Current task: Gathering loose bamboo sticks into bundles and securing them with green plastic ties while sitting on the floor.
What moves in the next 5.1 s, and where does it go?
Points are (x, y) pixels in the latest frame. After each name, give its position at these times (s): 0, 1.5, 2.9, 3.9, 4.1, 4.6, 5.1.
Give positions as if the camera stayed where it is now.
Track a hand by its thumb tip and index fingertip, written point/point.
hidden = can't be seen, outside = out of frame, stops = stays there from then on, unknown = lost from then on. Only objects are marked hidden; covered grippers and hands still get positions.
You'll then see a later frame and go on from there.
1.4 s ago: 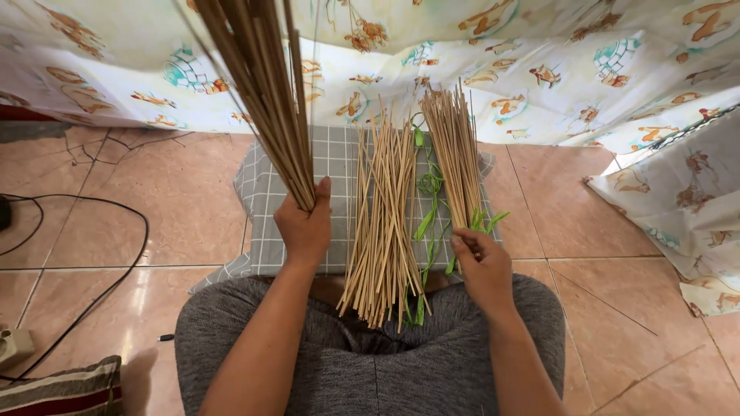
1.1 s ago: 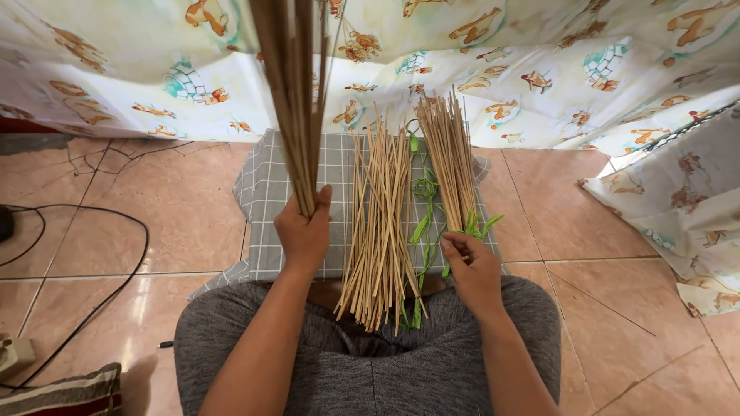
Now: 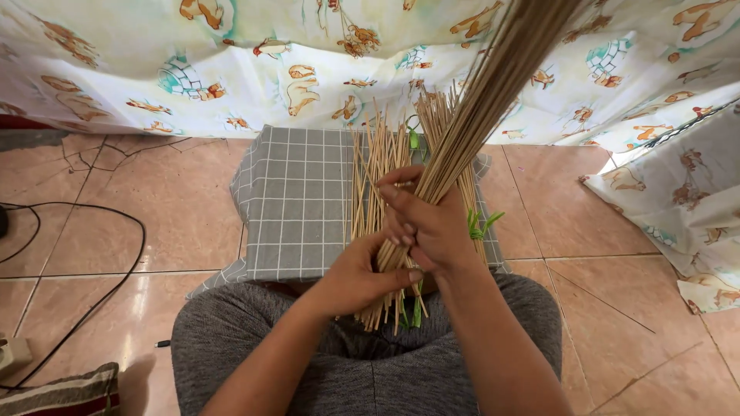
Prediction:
bundle of bamboo sticks: (472, 121) (262, 133) (244, 282) (298, 268) (318, 268) (313, 255) (270, 239)
green plastic tie: (428, 235) (428, 235) (430, 247) (495, 236) (452, 197) (451, 236) (446, 211)
left hand: (415, 279)/(408, 269) (365, 215)/(375, 260) (351, 245)/(350, 250) (441, 264)/(393, 225) (478, 294)/(414, 242) (413, 224)/(400, 169) (343, 231)/(351, 211)
right hand: (386, 191)/(382, 181) (367, 287)/(369, 268) (436, 265)/(426, 257) (510, 190)/(515, 176) (475, 214)/(483, 202) (464, 231)/(471, 225) (519, 221)/(522, 213)

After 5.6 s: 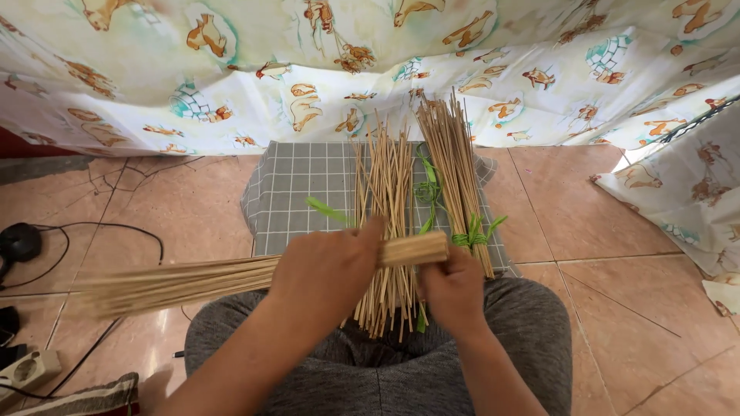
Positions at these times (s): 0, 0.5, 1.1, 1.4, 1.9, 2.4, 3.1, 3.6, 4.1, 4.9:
bundle of bamboo sticks: (266, 273) (264, 309) (190, 271) (206, 304) (185, 274) (199, 325) (214, 329) (207, 314) (205, 317) (229, 369)
green plastic tie: (364, 229) (377, 251) (364, 277) (397, 308) (365, 239) (408, 328) (416, 326) (409, 331) (383, 280) (430, 372)
left hand: (364, 248)/(365, 238) (413, 291)/(376, 301) (336, 278)/(350, 263) (376, 316)/(351, 314) (330, 237)/(321, 244) (373, 318)/(366, 312) (381, 320)/(371, 314) (381, 314)/(365, 313) (351, 279)/(343, 281) (399, 365)/(383, 366)
right hand: (421, 243)/(412, 272) (418, 271)/(412, 257) (426, 327)/(416, 309) (392, 272)/(384, 264) (372, 344)/(384, 344) (395, 233)/(387, 227) (406, 298)/(393, 291) (466, 302)/(448, 283) (392, 386)/(385, 359) (372, 242)/(377, 261)

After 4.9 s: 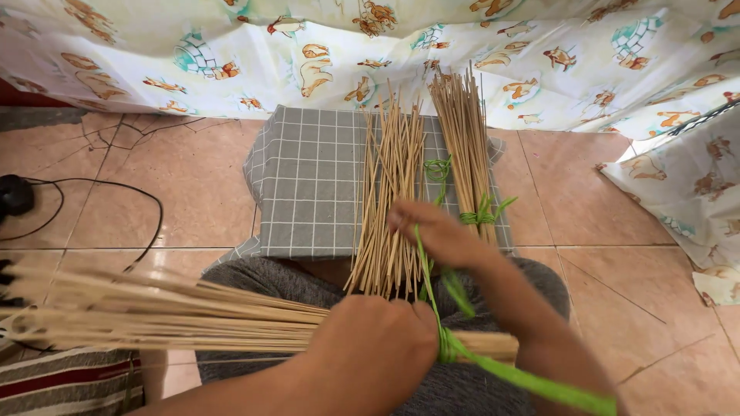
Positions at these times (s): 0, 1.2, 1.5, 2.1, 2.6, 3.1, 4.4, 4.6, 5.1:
bundle of bamboo sticks: (249, 325) (215, 311) (224, 323) (220, 315) (211, 318) (295, 358) (410, 377) (394, 349) (374, 322)
green plastic tie: (445, 343) (399, 263) (429, 318) (422, 315) (396, 279) (435, 397) (456, 330) (432, 273) (393, 230)
left hand: (417, 334)/(401, 334) (366, 270)/(361, 271) (397, 317)/(390, 318) (386, 318)/(378, 319) (368, 280)/(358, 281) outside/(381, 401) (450, 311)/(477, 321) (431, 269)/(451, 240) (399, 227)/(399, 217)
right hand: (395, 212)/(395, 232) (395, 349)/(395, 330) (435, 254)/(438, 250) (462, 303)/(449, 293) (429, 338)/(428, 322) (444, 333)/(443, 334) (447, 267)/(434, 264) (500, 247)/(513, 223) (403, 237)/(403, 232)

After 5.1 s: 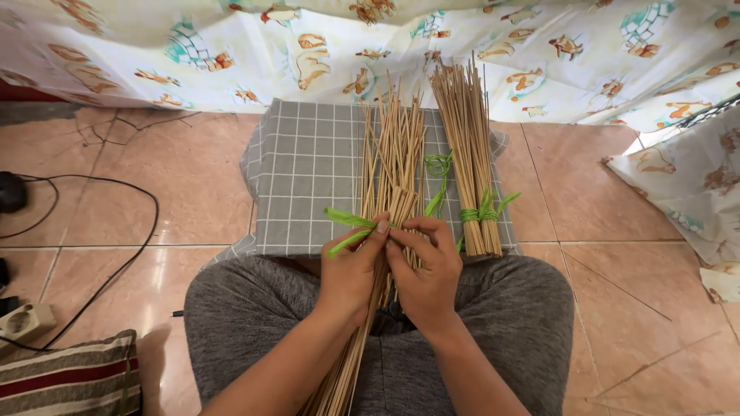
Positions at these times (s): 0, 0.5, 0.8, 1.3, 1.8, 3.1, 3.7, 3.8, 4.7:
bundle of bamboo sticks: (361, 324) (368, 307) (365, 316) (365, 304) (360, 305) stops
green plastic tie: (379, 228) (399, 219) (396, 218) (398, 213) (397, 215) (393, 222) (393, 225) (394, 223) (390, 228)
left hand: (385, 224)/(386, 214) (399, 228)/(397, 217) (393, 215)/(395, 210) (395, 210)/(391, 209) (401, 213)/(397, 204) (396, 225)/(393, 222) (394, 219)/(402, 227) (390, 215)/(393, 216) (366, 203)/(373, 215)
right hand: (390, 235)/(389, 230) (410, 217)/(404, 221) (404, 210)/(400, 215) (409, 207)/(407, 205) (400, 213)/(394, 214) (407, 213)/(416, 174) (396, 234)/(397, 222) (400, 231)/(399, 224) (421, 239)/(424, 242)

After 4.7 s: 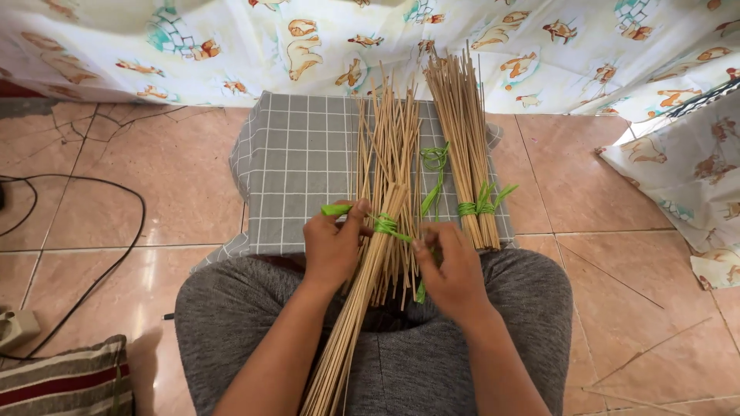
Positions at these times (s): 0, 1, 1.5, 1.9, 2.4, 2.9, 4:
bundle of bamboo sticks: (354, 310) (523, 161) (465, 148) (462, 154) stops
bunch of loose bamboo sticks: (387, 176) (387, 176) (387, 176) (387, 176) (406, 208) (420, 209) (410, 212)
green plastic tie: (385, 225) (548, 269) (486, 212) (494, 209) stops
left hand: (360, 200)/(367, 213) (295, 206)/(297, 200) (304, 214)/(302, 210) (341, 238)/(328, 233) (355, 249)/(342, 226) (382, 265)/(375, 238) (386, 280)/(383, 259)
right hand: (417, 237)/(420, 239) (527, 224)/(541, 204) (473, 196)/(490, 182) (432, 244)/(431, 230) (410, 248)/(412, 225) (401, 236)/(404, 228) (392, 256)/(396, 227)

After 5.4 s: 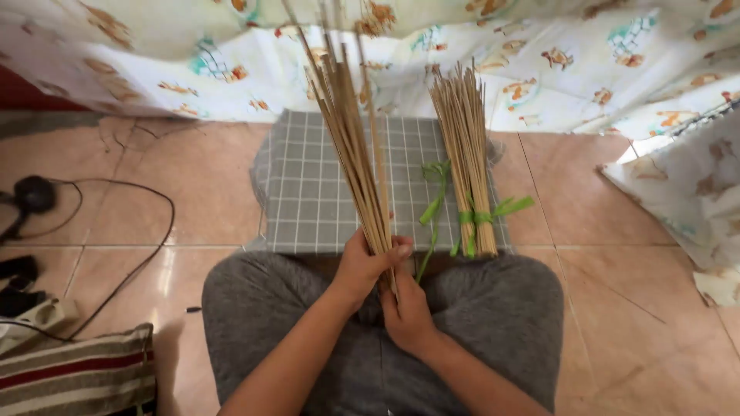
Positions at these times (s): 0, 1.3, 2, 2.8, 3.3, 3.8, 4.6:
bunch of loose bamboo sticks: (361, 179) (423, 118) (448, 116) (450, 124) (444, 127) (439, 128) (427, 130)
left hand: (405, 253)/(394, 218) (415, 209)/(417, 211) (407, 220)/(404, 223) (410, 213)/(403, 233) (408, 220)/(404, 226) (405, 225)/(403, 228) (410, 219)/(407, 238)
right hand: (385, 290)/(387, 250) (418, 249)/(452, 209) (371, 193)/(392, 161) (372, 190)/(387, 174) (369, 188)/(391, 164) (369, 188)/(382, 174) (367, 187)/(404, 157)

